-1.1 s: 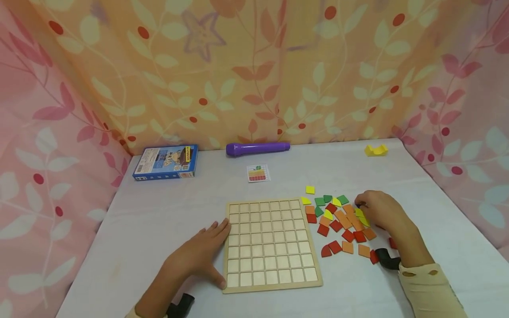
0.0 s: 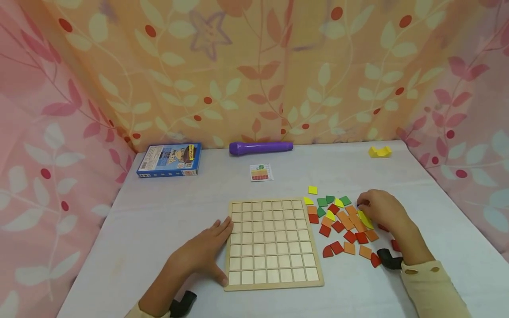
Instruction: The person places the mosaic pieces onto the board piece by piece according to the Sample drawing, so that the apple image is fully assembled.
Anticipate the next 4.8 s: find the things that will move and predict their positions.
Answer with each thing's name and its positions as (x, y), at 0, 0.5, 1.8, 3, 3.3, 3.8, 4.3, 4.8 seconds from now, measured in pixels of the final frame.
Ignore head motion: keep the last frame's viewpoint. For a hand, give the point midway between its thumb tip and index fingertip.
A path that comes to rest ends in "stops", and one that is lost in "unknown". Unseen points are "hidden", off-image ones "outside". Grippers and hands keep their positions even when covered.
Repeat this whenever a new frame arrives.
dark blue half-round tile: (360, 206) (341, 202) (258, 214) stops
right hand: (359, 211) (340, 203) (257, 214) (254, 222) (269, 211) (324, 200) (331, 203) (322, 202)

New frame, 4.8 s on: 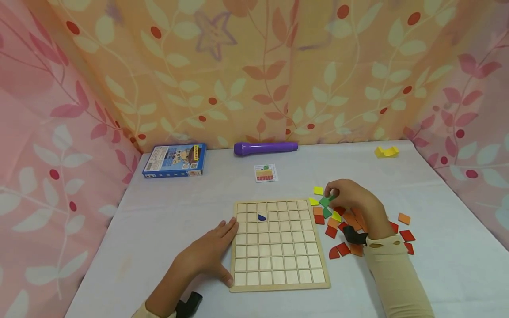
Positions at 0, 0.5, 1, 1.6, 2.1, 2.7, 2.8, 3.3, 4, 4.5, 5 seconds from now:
green quarter-circle tile: (331, 197) (327, 196) (315, 193) (283, 201) (274, 205) stops
green square tile: (324, 201) (324, 201) (324, 201) (324, 201) (324, 201) (324, 201) (324, 201) (324, 201) (322, 199) (308, 206) (295, 210)
right hand: (328, 203) (327, 199) (309, 195) (279, 205) (271, 207) (270, 211) (273, 212) (324, 200) (322, 202) (309, 210) (296, 214)

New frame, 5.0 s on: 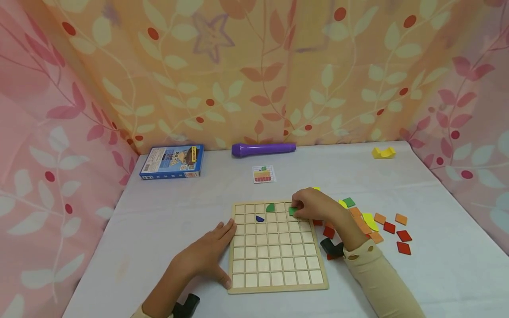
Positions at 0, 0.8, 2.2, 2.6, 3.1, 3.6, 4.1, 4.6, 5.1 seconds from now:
green square tile: (293, 211) (279, 207) stops
green quarter-circle tile: hidden hidden (323, 208) (315, 199) (305, 199) (284, 210) (280, 216) stops
right hand: (294, 215) (280, 211) (322, 211) (315, 203) (299, 206) (283, 209) (281, 216) (279, 219) unknown

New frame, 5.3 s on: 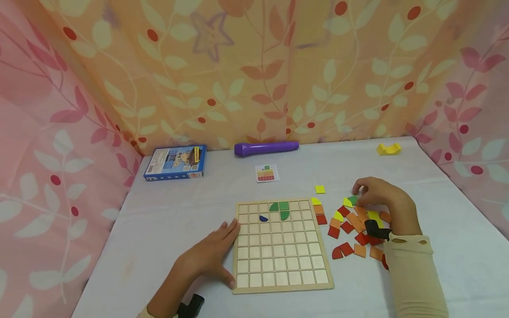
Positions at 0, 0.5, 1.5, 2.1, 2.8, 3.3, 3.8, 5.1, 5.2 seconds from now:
green square tile: (354, 200) (349, 197) (312, 199) (288, 208) (275, 215) stops
right hand: (355, 202) (351, 194) (314, 197) (291, 206) (274, 215) (273, 216) (312, 202) (331, 201) (329, 199)

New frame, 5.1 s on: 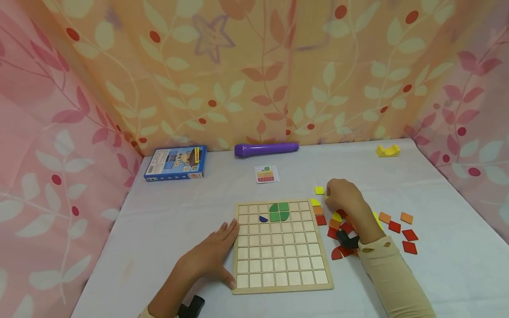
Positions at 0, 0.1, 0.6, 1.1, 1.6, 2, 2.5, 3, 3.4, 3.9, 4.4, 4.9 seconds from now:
yellow tile: hidden hidden (304, 196) (269, 212) (245, 230) stops
yellow square tile: (320, 190) (320, 190) (320, 190) (320, 190) (320, 190) (320, 190) (320, 190) (320, 190) (320, 190) (318, 189) (324, 202) (328, 205)
right hand: (330, 202) (328, 200) (305, 197) (265, 218) (245, 233) (237, 234) (259, 250) (314, 224) (327, 221) (319, 203) (327, 207) (326, 209)

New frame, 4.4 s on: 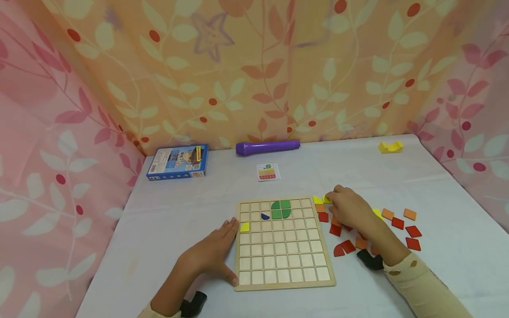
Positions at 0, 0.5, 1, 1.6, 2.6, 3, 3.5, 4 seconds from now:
yellow square tile: (326, 200) (330, 203) (312, 214) (277, 224) hidden hidden (256, 226) (256, 226)
right hand: (329, 205) (328, 206) (312, 216) (282, 228) (252, 229) (252, 228) (272, 248) (329, 216)

